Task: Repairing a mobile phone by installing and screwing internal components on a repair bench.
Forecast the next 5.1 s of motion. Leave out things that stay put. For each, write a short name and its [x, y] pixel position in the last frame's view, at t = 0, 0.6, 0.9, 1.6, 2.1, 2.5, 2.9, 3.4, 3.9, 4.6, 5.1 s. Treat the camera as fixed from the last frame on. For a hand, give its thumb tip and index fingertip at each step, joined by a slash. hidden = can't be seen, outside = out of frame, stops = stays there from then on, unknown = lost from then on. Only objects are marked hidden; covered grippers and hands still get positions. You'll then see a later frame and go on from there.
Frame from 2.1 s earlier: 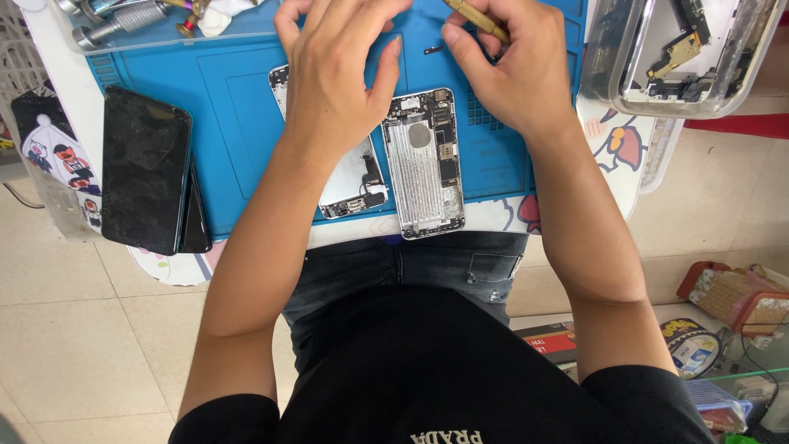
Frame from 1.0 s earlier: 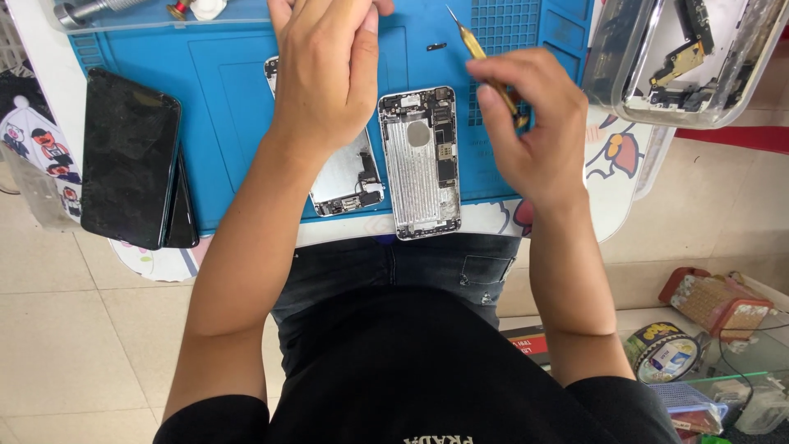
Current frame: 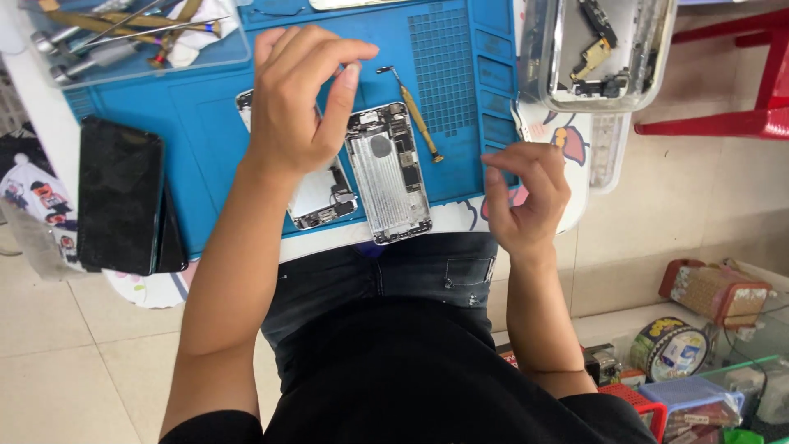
gold screwdriver with blue ring: hidden hidden hidden hidden hidden [204, 28] [309, 149] [416, 186] [420, 189] [465, 180] [463, 83]
metal tweezers: [148, 31] [148, 31] [148, 31] [148, 31] [148, 31] [148, 31] [148, 31] [148, 31] [197, 93] [190, 9] [183, 32]
left hand: [344, 70]/[365, 62] [334, 58]/[353, 50] [340, 66]/[360, 55] [240, 40]/[231, 26] [202, 18]/[200, 10] [212, 38]/[182, 16] [315, 148]/[299, 132] [206, 113]/[184, 80] [210, 105]/[192, 87] [162, 19]/[148, 7] [367, 139]/[363, 92]
right hand: [494, 170]/[491, 160] [423, 137]/[431, 109] [441, 143]/[442, 119] [378, 204]/[368, 184] [387, 204]/[380, 184] [359, 235]/[349, 216] [369, 203]/[373, 157] [388, 197]/[389, 185] [396, 198]/[395, 186] [442, 184]/[442, 173] [432, 90]/[434, 87]

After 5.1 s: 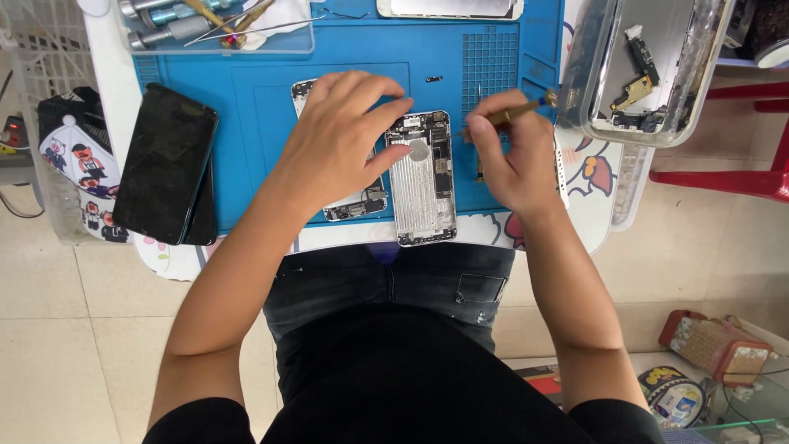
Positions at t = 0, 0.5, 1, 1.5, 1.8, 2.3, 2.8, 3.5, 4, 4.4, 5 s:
gold screwdriver with blue ring: [505, 115] [475, 113] [472, 116] [451, 102] [451, 105] hidden hidden hidden hidden hidden [488, 128]
left hand: [407, 154]/[412, 111] [408, 159]/[398, 103] [412, 162]/[399, 107] [410, 165]/[398, 110] [407, 166]/[396, 113] [408, 169]/[394, 115] [407, 171]/[397, 115] [409, 167]/[398, 114] [406, 163]/[395, 106] [409, 167]/[397, 112] [417, 160]/[410, 116]
right hand: [475, 118]/[477, 115] [444, 117]/[449, 116] [442, 118]/[449, 114] [426, 119]/[477, 46] [437, 110]/[440, 69] [424, 111]/[445, 117] [410, 121]/[436, 120] [425, 122]/[410, 99] [426, 130]/[442, 110] [432, 124]/[448, 115] [481, 132]/[484, 123]

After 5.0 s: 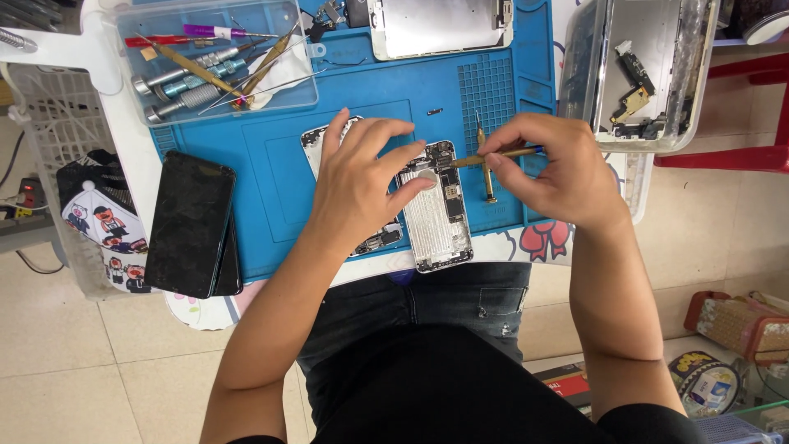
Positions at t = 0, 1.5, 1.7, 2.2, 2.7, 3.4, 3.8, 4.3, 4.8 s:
gold screwdriver with blue ring: [496, 157] [521, 187] [524, 189] [515, 178] [442, 158] [433, 156] [425, 153] hidden hidden
left hand: [429, 190]/[418, 149] [425, 81]/[424, 73] [421, 79]/[421, 72] [397, 139]/[398, 121] [404, 197]/[386, 157] [406, 197]/[391, 154] [405, 198]/[390, 156] [403, 199]/[386, 168] [403, 198]/[388, 162]
right hand: [490, 161]/[491, 152] [528, 189]/[529, 181] [531, 191]/[532, 183] [515, 183]/[522, 171] [430, 158]/[431, 152] [413, 162]/[421, 153] [409, 146]/[419, 144] [384, 159]/[416, 147] [405, 167]/[394, 151]

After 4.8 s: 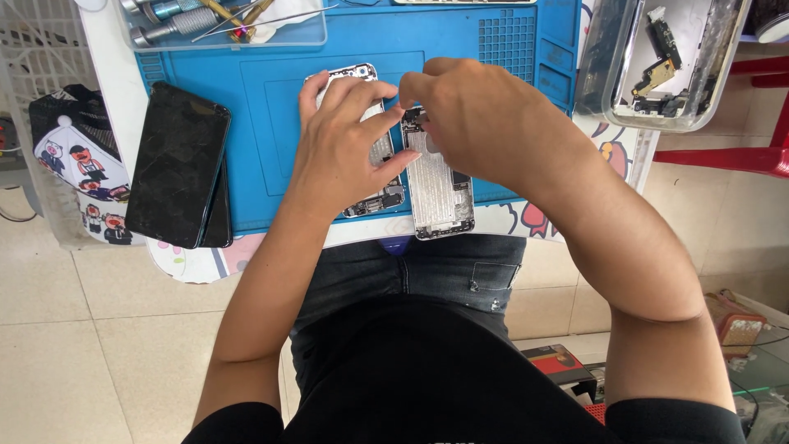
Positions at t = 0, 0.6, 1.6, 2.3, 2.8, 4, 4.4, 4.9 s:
gold screwdriver with blue ring: hidden hidden [487, 109] [501, 109] [534, 112] [532, 113] [527, 113] [520, 118]
left hand: [414, 159]/[402, 117] [412, 159]/[399, 115] [414, 158]/[401, 112] [423, 139]/[414, 138] [459, 23]/[458, 11] [432, 27]/[453, 7] [431, 30]/[450, 16] [436, 34]/[465, 11]
right hand: [425, 120]/[415, 99] [414, 109]/[424, 101] [472, 111]/[473, 101] [486, 112]/[486, 105] [530, 109]/[536, 103] [523, 113]/[528, 103] [519, 114]/[524, 104] [509, 118]/[512, 110]

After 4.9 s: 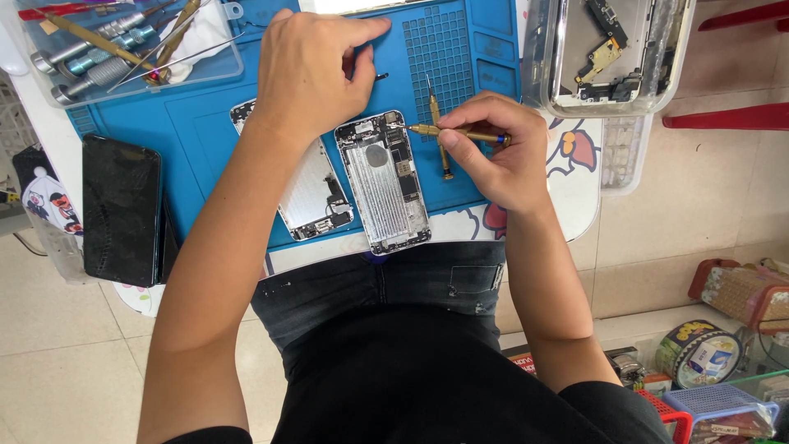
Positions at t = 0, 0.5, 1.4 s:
gold screwdriver with blue ring: [456, 133] [455, 136] [452, 117]
left hand: [360, 53]/[385, 24] [356, 54]/[379, 27] [351, 194]/[351, 169]
right hand: [444, 134]/[447, 125] [443, 136]/[446, 127] [447, 157]/[445, 140]

